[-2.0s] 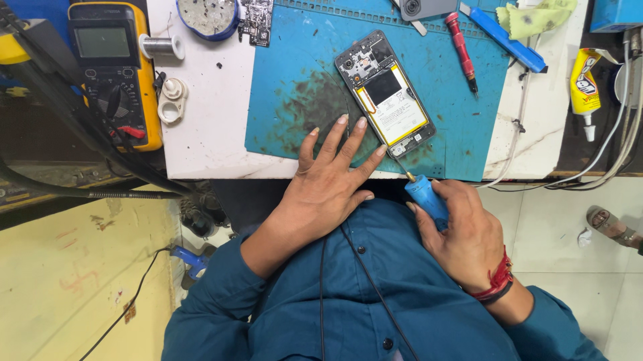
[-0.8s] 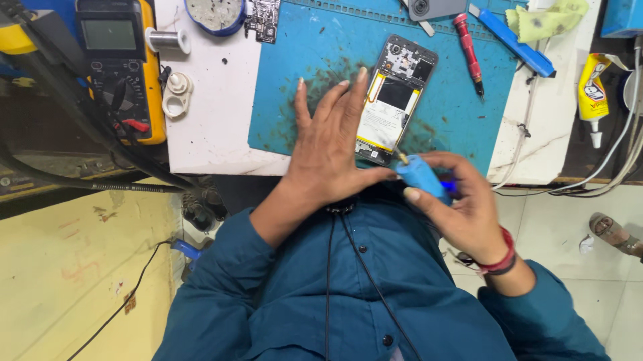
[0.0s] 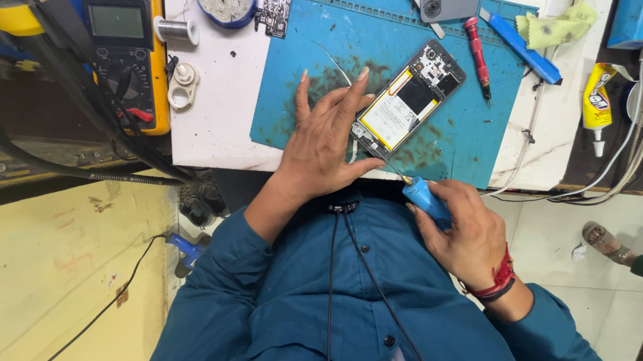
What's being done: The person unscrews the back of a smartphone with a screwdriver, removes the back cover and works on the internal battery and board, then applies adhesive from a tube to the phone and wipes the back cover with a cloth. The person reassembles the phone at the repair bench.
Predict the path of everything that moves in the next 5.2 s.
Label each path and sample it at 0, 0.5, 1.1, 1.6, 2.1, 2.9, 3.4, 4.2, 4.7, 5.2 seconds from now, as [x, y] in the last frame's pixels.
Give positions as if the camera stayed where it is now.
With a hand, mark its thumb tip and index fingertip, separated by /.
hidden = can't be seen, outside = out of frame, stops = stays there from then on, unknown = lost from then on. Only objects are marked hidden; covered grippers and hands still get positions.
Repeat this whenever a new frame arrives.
blue electric tool with metal shaft: [427, 202] [426, 204] [417, 194] [425, 198] [412, 186] [418, 185] [436, 196] [446, 202] [443, 189] [425, 152]
left hand: [385, 170]/[358, 73] [387, 172]/[361, 76] [385, 165]/[363, 73] [385, 161]/[356, 69] [384, 164]/[353, 68] [383, 163]/[353, 68] [385, 163]/[355, 69] [384, 162]/[359, 71] [378, 159]/[363, 72] [369, 156]/[365, 70]
right hand: [415, 210]/[432, 185] [413, 214]/[432, 190] [406, 206]/[423, 180] [413, 210]/[430, 185] [401, 197]/[419, 170] [409, 197]/[422, 170] [430, 209]/[439, 180] [443, 215]/[450, 189] [443, 203]/[446, 175] [428, 168]/[429, 140]

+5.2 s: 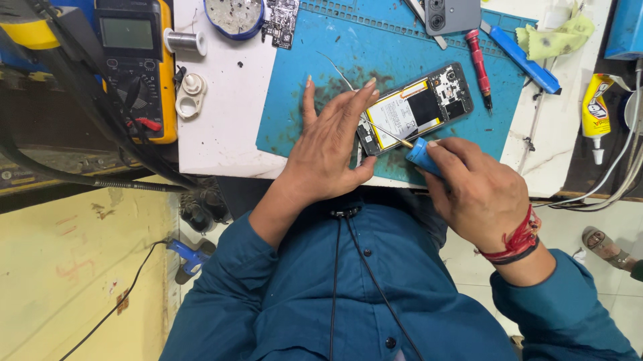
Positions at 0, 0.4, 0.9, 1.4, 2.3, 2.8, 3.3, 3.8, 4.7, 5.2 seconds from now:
blue electric tool with metal shaft: [426, 158] [437, 170] [444, 183] [426, 171] [423, 168] [436, 184] [445, 192] [421, 165] [564, 123] [564, 123]
yellow adhesive tube: [595, 108] [595, 108] [595, 108] [595, 108] [595, 108] [595, 108] [595, 108] [595, 108] [591, 99] outside
small white tube cap: [598, 156] [598, 156] [598, 156] [598, 156] [598, 156] [598, 156] [598, 156] [598, 156] [590, 181] [586, 194]
left hand: [372, 162]/[369, 80] [372, 161]/[367, 80] [372, 162]/[367, 79] [374, 161]/[361, 75] [373, 161]/[360, 73] [373, 161]/[361, 74] [372, 161]/[359, 75] [373, 161]/[358, 75] [381, 160]/[359, 81] [380, 159]/[370, 109]
right hand: [429, 174]/[430, 146] [441, 185]/[439, 158] [446, 198]/[446, 173] [428, 184]/[432, 156] [420, 180]/[428, 154] [436, 198]/[439, 170] [448, 209]/[446, 179] [425, 183]/[426, 156] [616, 91]/[630, 68] [626, 100]/[641, 76]

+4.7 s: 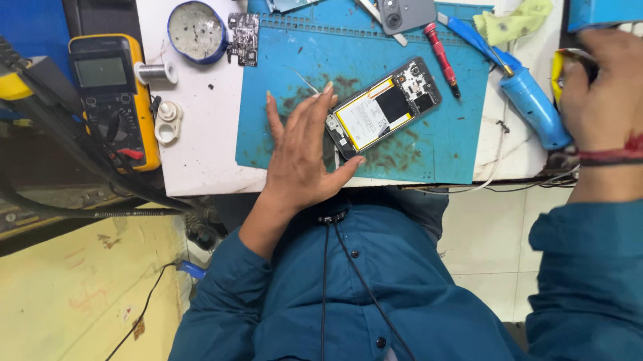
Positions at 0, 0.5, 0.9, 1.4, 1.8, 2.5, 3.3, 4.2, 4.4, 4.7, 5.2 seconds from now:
yellow adhesive tube: [558, 76] [611, 108] [383, 155] [401, 149] [390, 151] [381, 171] [351, 120] [344, 96] [349, 87] [366, 77] [405, 50]
small white tube cap: [564, 157] [565, 170] [367, 204] [353, 183] [348, 190] [328, 189] [321, 170] [325, 170] hidden hidden hidden
left hand: [360, 161]/[324, 87] [354, 160]/[338, 113] [390, 172]/[393, 141] [383, 186]/[386, 146] [375, 179]/[375, 149] [337, 198]/[350, 174] [344, 164]/[327, 163] stops
right hand: [585, 64]/[593, 40] [593, 72]/[603, 47] [402, 151]/[399, 121] [421, 133]/[419, 116] [411, 144]/[422, 107] [394, 172]/[376, 158] [377, 131]/[357, 107] [374, 100]/[350, 83] [371, 90]/[358, 76] [383, 74]/[380, 64] [426, 44]/[426, 36]

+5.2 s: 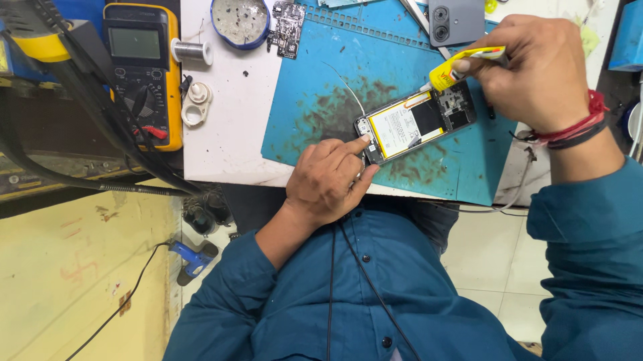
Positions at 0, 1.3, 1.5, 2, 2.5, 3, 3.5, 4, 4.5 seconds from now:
yellow adhesive tube: [455, 66] [515, 87] [519, 101] [514, 125] [401, 136] [377, 143] [382, 165] [395, 187] [426, 168]
right hand: [473, 62]/[474, 54] [527, 88]/[539, 87] [529, 100]/[540, 100] [522, 129]/[532, 124] [409, 141]/[409, 128] [396, 157]/[379, 134] [402, 178]/[380, 156] [417, 206]/[394, 180] [450, 182]/[433, 159]

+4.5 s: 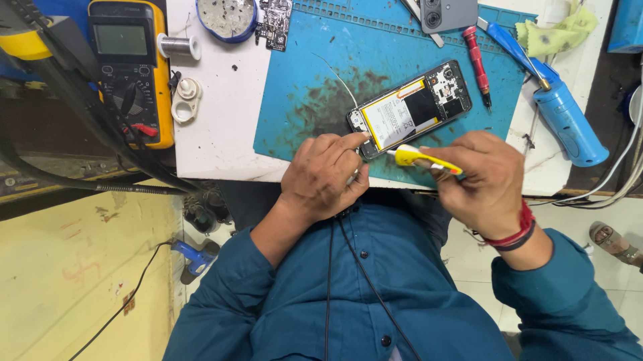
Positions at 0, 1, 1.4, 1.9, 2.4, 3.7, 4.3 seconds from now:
yellow adhesive tube: [420, 157] [512, 116] [514, 112] [495, 131] [467, 141] [413, 162] [405, 149]
left hand: [363, 167]/[350, 167] [362, 167]/[348, 169] [363, 168]/[349, 168] [363, 167]/[349, 170] [363, 168]/[349, 169] [364, 169]/[349, 169] [356, 165]/[339, 158]
right hand: [445, 171]/[426, 148] [515, 118]/[524, 110] [513, 111]/[529, 107] [491, 130]/[506, 121] [466, 141]/[474, 134] [413, 160]/[414, 150] [406, 150]/[408, 142]

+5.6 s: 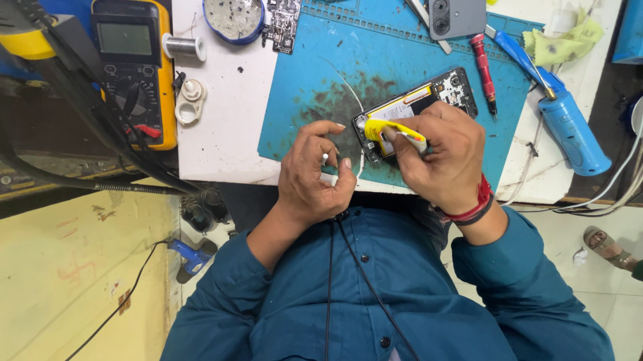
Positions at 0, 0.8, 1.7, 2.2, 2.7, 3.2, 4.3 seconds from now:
yellow adhesive tube: [390, 129] [407, 161] [410, 169] [410, 169] [413, 170] [289, 85] [259, 94]
small white tube cap: [325, 157] [317, 152] [350, 148] [351, 150] [356, 141] [305, 51] [276, 36]
purple-grey phone back cover: [457, 18] [457, 18] [457, 18] [457, 18] [457, 18] [458, 7] [423, 126]
left hand: [345, 163]/[330, 156] [319, 153]/[327, 152] [337, 141]/[357, 137] [338, 142]/[356, 136] [347, 146]/[374, 121] [306, 98]/[274, 35] [398, 176]/[383, 89]
right hand: [393, 130]/[396, 122] [408, 162]/[411, 156] [409, 175]/[404, 153] [407, 176]/[402, 152] [392, 169]/[403, 144] [454, 24]/outside [458, 135]/[452, 126]

